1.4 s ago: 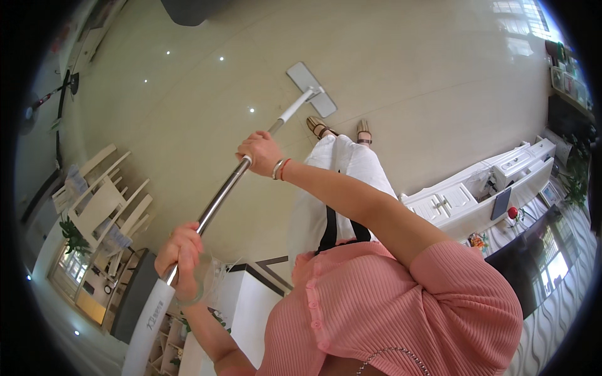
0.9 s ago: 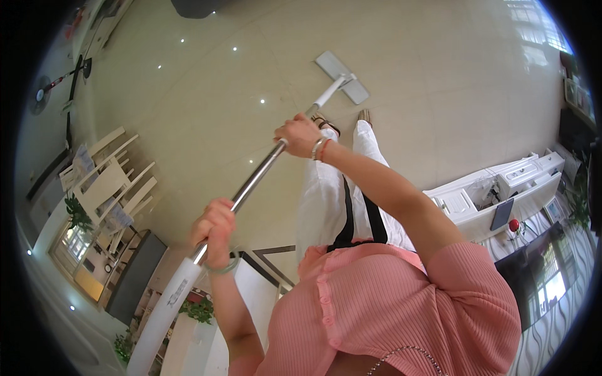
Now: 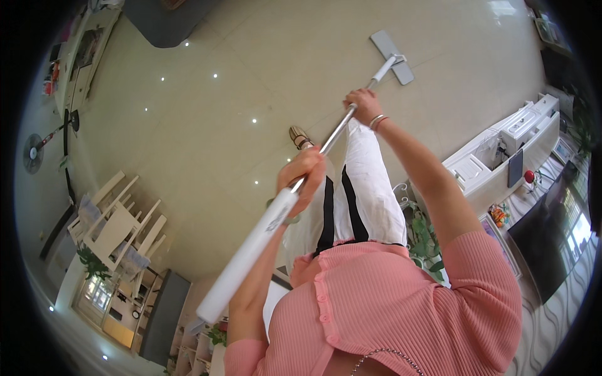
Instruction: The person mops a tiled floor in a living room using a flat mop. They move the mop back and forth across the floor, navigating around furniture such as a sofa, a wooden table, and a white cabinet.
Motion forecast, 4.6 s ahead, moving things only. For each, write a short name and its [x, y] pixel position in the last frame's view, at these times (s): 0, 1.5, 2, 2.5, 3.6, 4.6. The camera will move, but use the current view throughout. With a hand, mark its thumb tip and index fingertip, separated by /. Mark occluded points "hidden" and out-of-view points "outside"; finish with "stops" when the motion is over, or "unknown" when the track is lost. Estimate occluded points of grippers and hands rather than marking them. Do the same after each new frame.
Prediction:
white flat mop with steel pole: [348, 117] [416, 135] [431, 168] [355, 194] [238, 199] [207, 230]
left hand: [321, 166]/[318, 173] [409, 163]/[400, 174] [427, 193]/[421, 201] [329, 223]/[320, 231] [219, 282]/[208, 289] [196, 284]/[199, 293]
right hand: [349, 109]/[348, 107] [401, 125]/[401, 123] [418, 155]/[419, 155] [348, 175]/[350, 177] [241, 173]/[244, 173] [222, 207]/[220, 208]

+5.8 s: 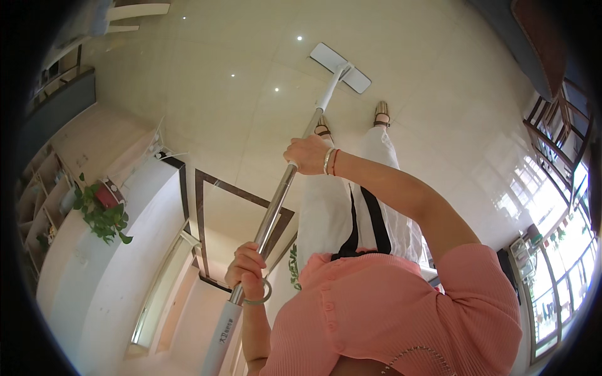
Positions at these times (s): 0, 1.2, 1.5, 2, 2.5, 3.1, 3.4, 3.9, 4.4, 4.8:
white flat mop with steel pole: [288, 177] [273, 187] [273, 189] [346, 60] [432, 15] [384, 100] [289, 147] [311, 159] [374, 140] [433, 93]
left hand: [245, 271]/[255, 277] [234, 258]/[244, 267] [231, 264]/[243, 273] [302, 129]/[316, 143] [428, 33]/[430, 51] [339, 147]/[341, 168] [216, 212]/[227, 230] [249, 235]/[254, 251] [342, 228]/[339, 242] [420, 134]/[413, 151]
right hand: [294, 165]/[296, 162] [282, 170]/[280, 168] [285, 176]/[288, 175] [346, 63]/[345, 60] [415, 19]/[413, 16] [373, 98]/[373, 93] [291, 135]/[290, 135] [311, 150]/[311, 149] [360, 133]/[361, 133] [416, 88]/[416, 85]

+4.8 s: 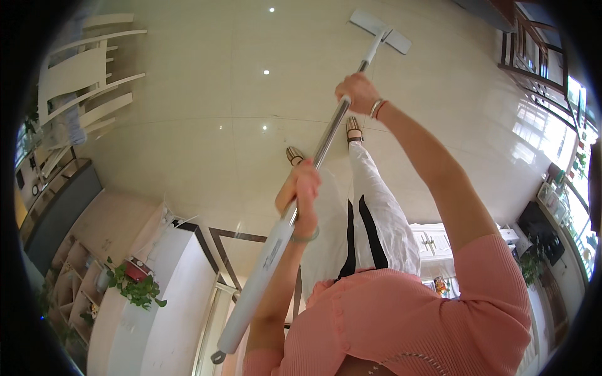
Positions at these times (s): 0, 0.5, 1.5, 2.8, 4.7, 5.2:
white flat mop with steel pole: [340, 111] [281, 199] [320, 106] [285, 160] [341, 224] [368, 248]
left hand: [300, 183]/[307, 197] [241, 278]/[251, 287] [279, 186]/[284, 203] [245, 231]/[255, 241] [301, 271]/[294, 274] [344, 280]/[336, 284]
right hand: [341, 103]/[339, 102] [289, 181]/[285, 180] [318, 96]/[317, 93] [297, 140]/[294, 138] [339, 201]/[339, 201] [363, 227]/[365, 230]

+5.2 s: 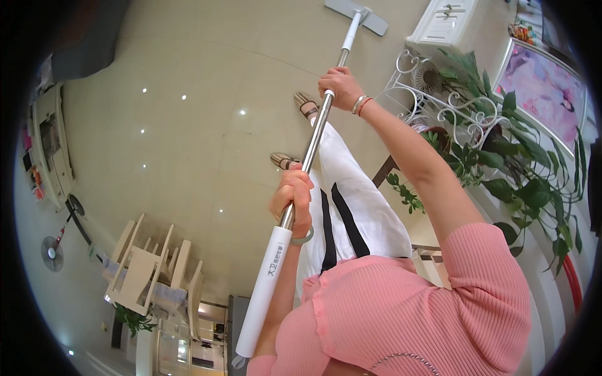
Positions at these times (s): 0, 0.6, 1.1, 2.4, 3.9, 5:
white flat mop with steel pole: [325, 105] [308, 191] [265, 264] [255, 252] [281, 225] [306, 131]
left hand: [301, 185]/[300, 201] [284, 263]/[282, 274] [254, 327]/[254, 333] [246, 322]/[243, 331] [288, 311]/[279, 322] [312, 231]/[298, 247]
right hand: [326, 96]/[327, 95] [308, 165]/[310, 167] [263, 237]/[267, 237] [250, 217]/[252, 218] [277, 193]/[278, 193] [298, 98]/[308, 94]

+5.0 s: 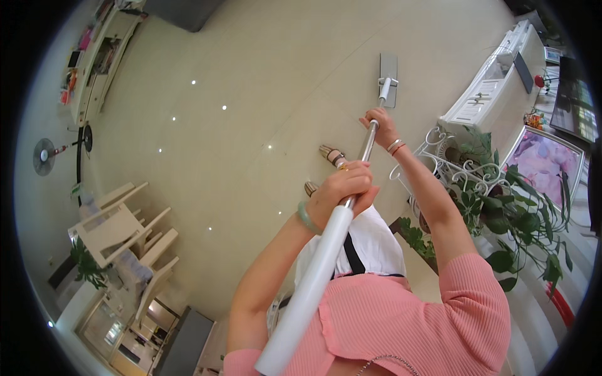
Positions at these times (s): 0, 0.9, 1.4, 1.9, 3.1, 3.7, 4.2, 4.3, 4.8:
white flat mop with steel pole: [372, 133] [284, 153] [260, 242] [297, 276] [270, 245] [304, 288] [289, 307] [273, 297] [239, 275]
left hand: [370, 187]/[358, 195] [270, 214]/[263, 233] [264, 301]/[272, 307] [302, 331]/[313, 331] [276, 298]/[286, 299] [308, 341]/[315, 339] [289, 356]/[297, 356] [279, 347]/[287, 346] [246, 316]/[255, 314]
right hand: [360, 121]/[368, 121] [289, 146]/[289, 144] [271, 225]/[269, 222] [309, 256]/[305, 255] [284, 220]/[281, 220] [317, 267]/[313, 267] [301, 286]/[300, 283] [286, 275]/[284, 272] [246, 256]/[245, 251]

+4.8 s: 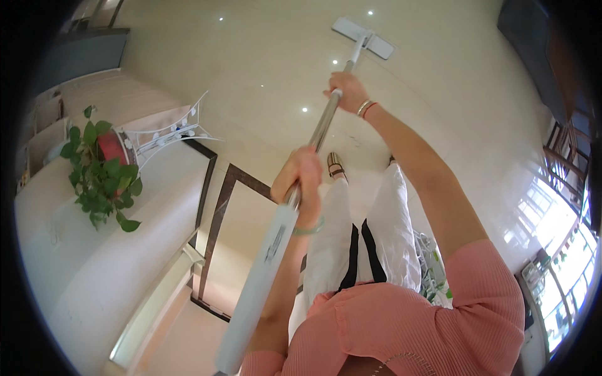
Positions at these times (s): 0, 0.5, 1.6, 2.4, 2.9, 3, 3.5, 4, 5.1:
white flat mop with steel pole: [332, 104] [287, 221] [367, 195] [258, 261] [225, 282] [222, 286] [227, 282] [236, 252] [212, 301]
left hand: [303, 162]/[315, 178] [238, 286]/[250, 298] [345, 264]/[340, 276] [235, 308]/[228, 312] [210, 324]/[209, 330] [210, 327]/[210, 333] [225, 328]/[220, 332] [227, 300]/[224, 305] [203, 332]/[204, 336]
right hand: [324, 95]/[333, 94] [297, 207]/[297, 205] [360, 171]/[366, 169] [271, 237]/[273, 239] [235, 263]/[235, 265] [232, 269]/[232, 270] [241, 265]/[240, 265] [253, 227]/[253, 227] [224, 288]/[225, 288]

